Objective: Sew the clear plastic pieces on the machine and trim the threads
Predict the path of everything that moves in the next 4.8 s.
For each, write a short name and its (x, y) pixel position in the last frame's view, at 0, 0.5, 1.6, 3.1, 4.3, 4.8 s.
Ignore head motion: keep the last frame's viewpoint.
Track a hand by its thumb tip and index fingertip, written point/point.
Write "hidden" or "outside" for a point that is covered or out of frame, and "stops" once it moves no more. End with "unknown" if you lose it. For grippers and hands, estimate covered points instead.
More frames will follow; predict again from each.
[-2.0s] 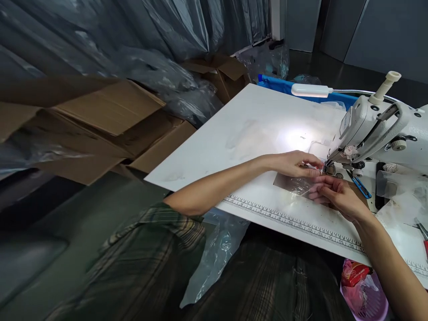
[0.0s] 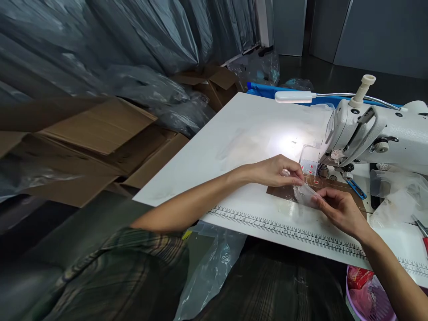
clear plastic piece: (304, 192) (302, 182) (306, 182) stops
left hand: (304, 183)/(304, 185) (313, 162)/(316, 155) (303, 190)/(303, 192) (307, 195)/(308, 195) stops
right hand: (309, 196)/(311, 204) (310, 187)/(311, 178) (319, 200)/(309, 197) (324, 190)/(311, 182) (327, 190)/(315, 182) (329, 191)/(317, 182)

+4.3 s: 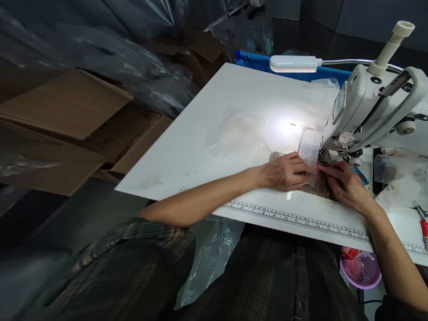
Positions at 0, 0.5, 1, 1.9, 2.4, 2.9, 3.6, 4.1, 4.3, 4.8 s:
clear plastic piece: (308, 169) (309, 169) (306, 173) (306, 172) (307, 161) (309, 159) stops
left hand: (307, 182)/(308, 182) (307, 182)/(308, 182) (304, 199)/(312, 175) (306, 192)/(311, 168) (311, 172)/(314, 161) (312, 168)/(317, 158) (314, 169)/(317, 156) (307, 175)/(310, 177) (306, 177)/(310, 178) (313, 170)/(311, 174)
right hand: (328, 176)/(315, 168) (330, 177)/(317, 169) (322, 185)/(310, 180) (322, 186)/(311, 181) (323, 182)/(311, 176) (324, 177)/(313, 170) stops

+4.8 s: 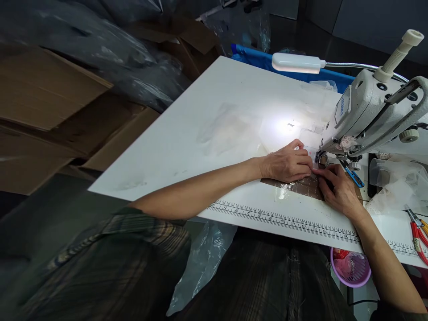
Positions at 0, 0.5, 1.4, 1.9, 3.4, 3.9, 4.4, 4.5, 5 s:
clear plastic piece: (307, 158) (307, 158) (306, 151) (308, 151) (307, 145) (308, 137) (304, 105) (309, 105) (309, 105)
left hand: (311, 172)/(308, 176) (310, 180)/(307, 178) (303, 180)/(306, 178) (305, 178)/(307, 172) (311, 173)/(315, 155) (306, 143)/(316, 145) (308, 107)/(311, 108) (303, 105)/(307, 104) (261, 159)/(257, 162)
right hand: (321, 177)/(312, 170) (320, 179)/(311, 171) (319, 179)/(311, 169) (318, 177)/(313, 166) (336, 173)/(333, 167) (333, 177)/(330, 167) (332, 176)/(328, 171) (331, 177)/(327, 171) (325, 182)/(322, 174)

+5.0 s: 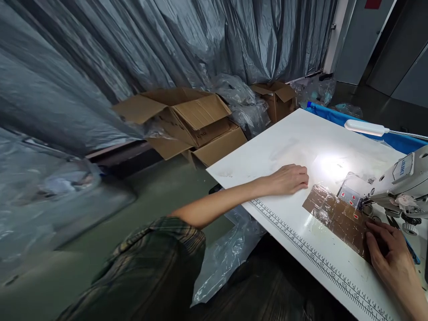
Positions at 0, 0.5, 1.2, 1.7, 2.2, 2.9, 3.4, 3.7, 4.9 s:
clear plastic piece: (298, 177) (341, 216) (336, 205) (341, 214) (339, 210) (340, 212) (341, 213) stops
left hand: (308, 187)/(304, 189) (347, 225)/(353, 211) (337, 176)/(348, 179) (346, 224)/(354, 215) (351, 222)/(350, 222) (350, 222)/(344, 225) (348, 221)/(344, 223) (350, 221)/(343, 221) (349, 218)/(351, 212)
right hand: (367, 234)/(363, 224) (378, 225)/(366, 222) (362, 221)/(361, 226) (360, 220)/(359, 220) (365, 225)/(357, 221) (362, 230)/(350, 215) (369, 229)/(358, 217) (371, 232)/(358, 218) (360, 236)/(349, 224)

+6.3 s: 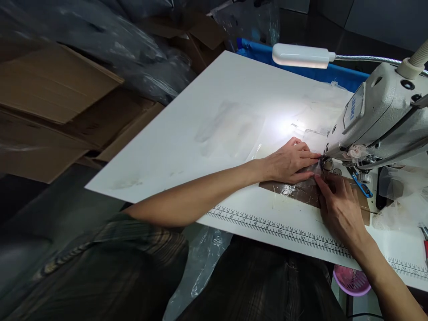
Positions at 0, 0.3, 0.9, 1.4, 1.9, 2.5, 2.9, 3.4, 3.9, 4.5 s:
clear plastic piece: (308, 165) (309, 163) (309, 162) (308, 159) (309, 160) (309, 159) (310, 156) (312, 151) (312, 151) (311, 147)
left hand: (313, 173)/(320, 167) (313, 173)/(320, 166) (314, 173)/(320, 166) (315, 170)/(316, 164) (311, 182)/(309, 183) (311, 186)/(307, 184) (308, 186)/(309, 184) (309, 184)/(313, 177) (312, 182)/(315, 169) (315, 180)/(315, 163)
right hand: (323, 192)/(313, 176) (324, 190)/(314, 176) (324, 190)/(314, 176) (324, 189)/(316, 175) (326, 189)/(316, 174) (326, 189)/(316, 174) (324, 188)/(315, 171) (326, 184)/(318, 169) (328, 183)/(320, 172) (345, 181)/(340, 177)

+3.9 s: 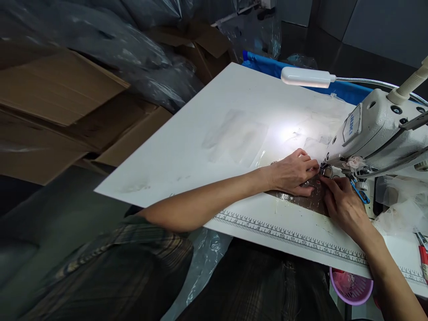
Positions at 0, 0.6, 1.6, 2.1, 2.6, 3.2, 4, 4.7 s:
clear plastic piece: (313, 159) (312, 155) (312, 128) (312, 127) (312, 127) hidden hidden hidden
clear plastic piece: hidden hidden hidden hidden (237, 159) (287, 184) (294, 191) (298, 227)
left hand: (313, 188)/(315, 176) (315, 186)/(315, 170) (321, 125)/(321, 121) (246, 271)/(261, 266) (258, 164)/(259, 155) (298, 210)/(297, 203) (289, 179)/(287, 178) (307, 212)/(317, 193)
right hand: (328, 189)/(320, 178) (344, 187)/(339, 183) (338, 196)/(333, 188) (337, 198)/(331, 188) (335, 201)/(331, 190) (336, 200)/(332, 190) (318, 212)/(308, 204) (316, 226)/(309, 193)

